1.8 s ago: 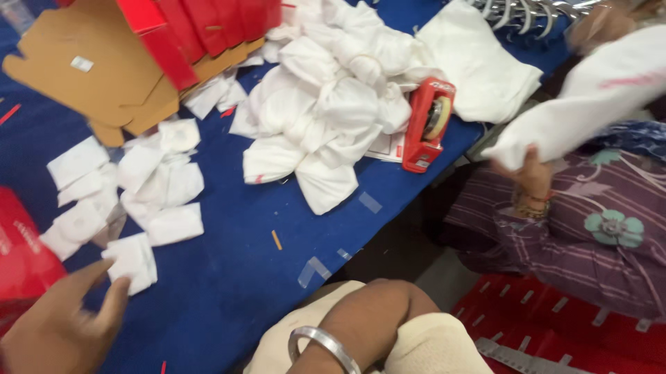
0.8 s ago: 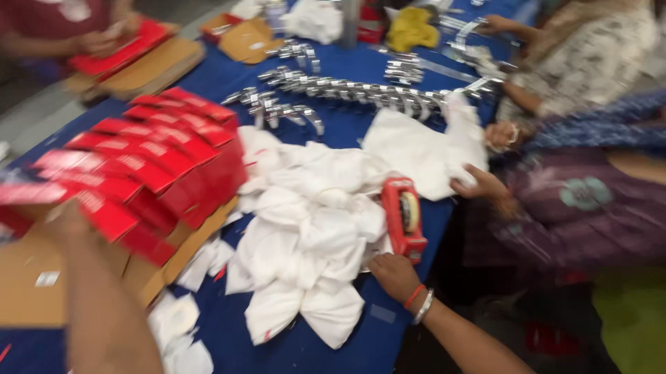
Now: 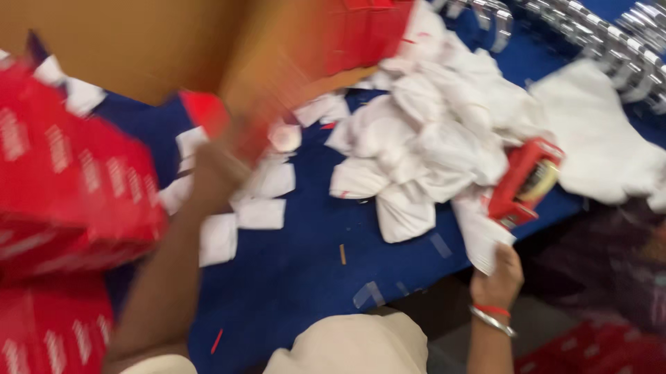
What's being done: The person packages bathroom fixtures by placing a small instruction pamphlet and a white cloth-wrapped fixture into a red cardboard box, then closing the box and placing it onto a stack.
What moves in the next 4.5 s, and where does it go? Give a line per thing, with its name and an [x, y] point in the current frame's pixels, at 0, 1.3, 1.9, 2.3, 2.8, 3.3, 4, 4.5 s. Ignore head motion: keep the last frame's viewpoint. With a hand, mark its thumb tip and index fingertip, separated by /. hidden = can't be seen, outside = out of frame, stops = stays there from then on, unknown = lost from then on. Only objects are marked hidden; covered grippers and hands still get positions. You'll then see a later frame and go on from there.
red cardboard box: [208, 57] [272, 244] [272, 244] [272, 244] [272, 244] [272, 244] [280, 265] [285, 262]
instruction pamphlet: [481, 231] [272, 255] [253, 258] [253, 258] [253, 258] [253, 258] hidden hidden
white cloth-wrapped fixture: [404, 206] [404, 206] [394, 202] [413, 254] [272, 263] [286, 248] hidden hidden
small white packet: hidden [203, 246] [196, 264] [196, 304] [202, 304] hidden hidden hidden
left hand: [251, 145]/[257, 128] [218, 241]/[206, 227] [205, 259]/[187, 253] [212, 296]/[193, 292] [212, 294]/[191, 286] [299, 254]/[276, 227] [237, 297]/[225, 273] [212, 281]/[208, 276]
right hand: [500, 246]/[496, 236] [307, 288]/[301, 281] [386, 199]/[391, 180] [406, 252]/[404, 228] [294, 274]/[276, 246] [318, 271]/[310, 259] [344, 244]/[331, 224] [363, 225]/[359, 210]

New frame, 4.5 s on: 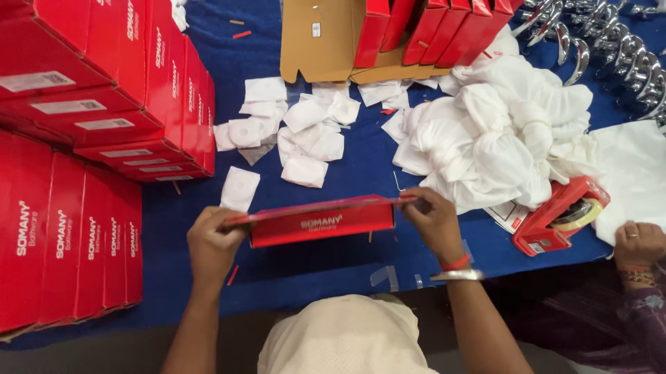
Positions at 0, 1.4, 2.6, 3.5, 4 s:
red cardboard box: [323, 221] [323, 217] [345, 209] [370, 216] [370, 218]
left hand: [246, 222]/[244, 217] [268, 246]/[260, 220] [314, 240]/[337, 211] [357, 241]/[363, 233] [365, 241]/[367, 233]
right hand: [402, 208]/[402, 193] [380, 215]/[380, 205] [559, 252]/[540, 246] [380, 242]/[368, 254] [375, 233]/[368, 250]

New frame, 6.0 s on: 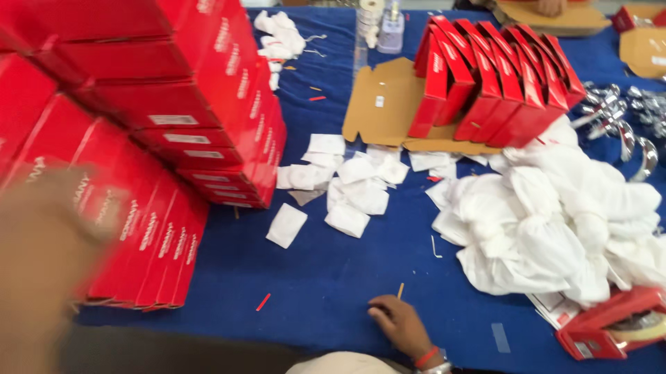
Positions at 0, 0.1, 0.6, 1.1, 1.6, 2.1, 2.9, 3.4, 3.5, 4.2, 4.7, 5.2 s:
red cardboard box: [429, 93] [429, 93] [429, 93] [429, 93] [429, 93] [441, 75] [435, 235] [400, 251] [405, 253] stops
instruction pamphlet: hidden hidden hidden hidden hidden hidden [570, 348] [379, 262] [377, 257] [397, 265] [374, 283] [374, 283]
white cloth-wrapped fixture: [546, 218] [546, 218] [546, 218] [546, 218] [546, 218] [546, 218] [546, 218] [546, 218] [546, 218] [546, 218] [546, 218] [567, 213]
small white packet: [286, 225] [286, 225] [286, 225] [301, 221] [337, 233] hidden hidden hidden hidden [309, 244] [272, 270] [276, 268]
left hand: [166, 215]/[145, 186] [253, 217]/[243, 196] [336, 159]/[328, 145] [322, 207]/[303, 189] [301, 213]/[296, 207] [438, 80]/[415, 81] [378, 297]/[401, 274] [342, 283]/[344, 282] [317, 262]/[321, 264] [313, 251]/[302, 235] [287, 275]/[275, 254] [290, 275]/[281, 254]
right hand: [372, 311]/[372, 305] [397, 305]/[397, 301] [411, 299]/[413, 297] [409, 301]/[408, 295] [543, 280]/[547, 271] [527, 294]/[529, 296] outside/[603, 366] [378, 298]/[382, 284] [376, 307]/[381, 292] [394, 310]/[391, 304] [506, 242]/[520, 234] [537, 218]/[564, 207]

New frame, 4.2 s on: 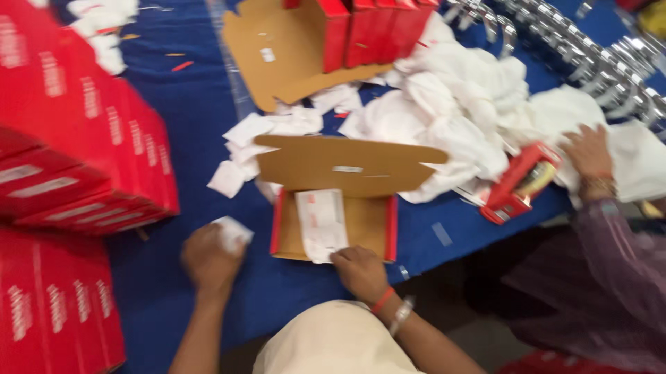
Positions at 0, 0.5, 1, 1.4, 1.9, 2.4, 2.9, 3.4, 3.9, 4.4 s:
red cardboard box: [335, 210] [335, 210] [335, 210] [335, 210] [335, 210] [335, 210] [335, 210] [335, 210] [335, 210] [299, 211]
instruction pamphlet: [322, 224] [302, 254] stops
white cloth-wrapped fixture: [453, 130] [453, 130] [459, 118] [432, 230] [418, 232] [293, 244] [302, 236] stops
small white packet: [233, 233] [203, 275] [204, 271] [208, 271] [203, 270] [203, 274] [245, 274] [270, 315] [294, 199] [294, 199]
left hand: [239, 238]/[221, 227] [221, 273]/[199, 257] [224, 272]/[204, 255] [226, 272]/[208, 255] [223, 274]/[207, 258] [219, 276]/[205, 260] [232, 226]/[215, 208] [281, 326]/[266, 299] [313, 246]/[306, 231] [228, 194]/[215, 184]
right hand: [338, 263]/[333, 259] [416, 163]/[426, 152] [437, 131]/[456, 114] [439, 216]/[448, 206] [411, 250]/[412, 235] [297, 259]/[286, 232] [351, 235]/[348, 221] [349, 253]/[346, 242] [374, 210]/[374, 202] [355, 154]/[364, 141]

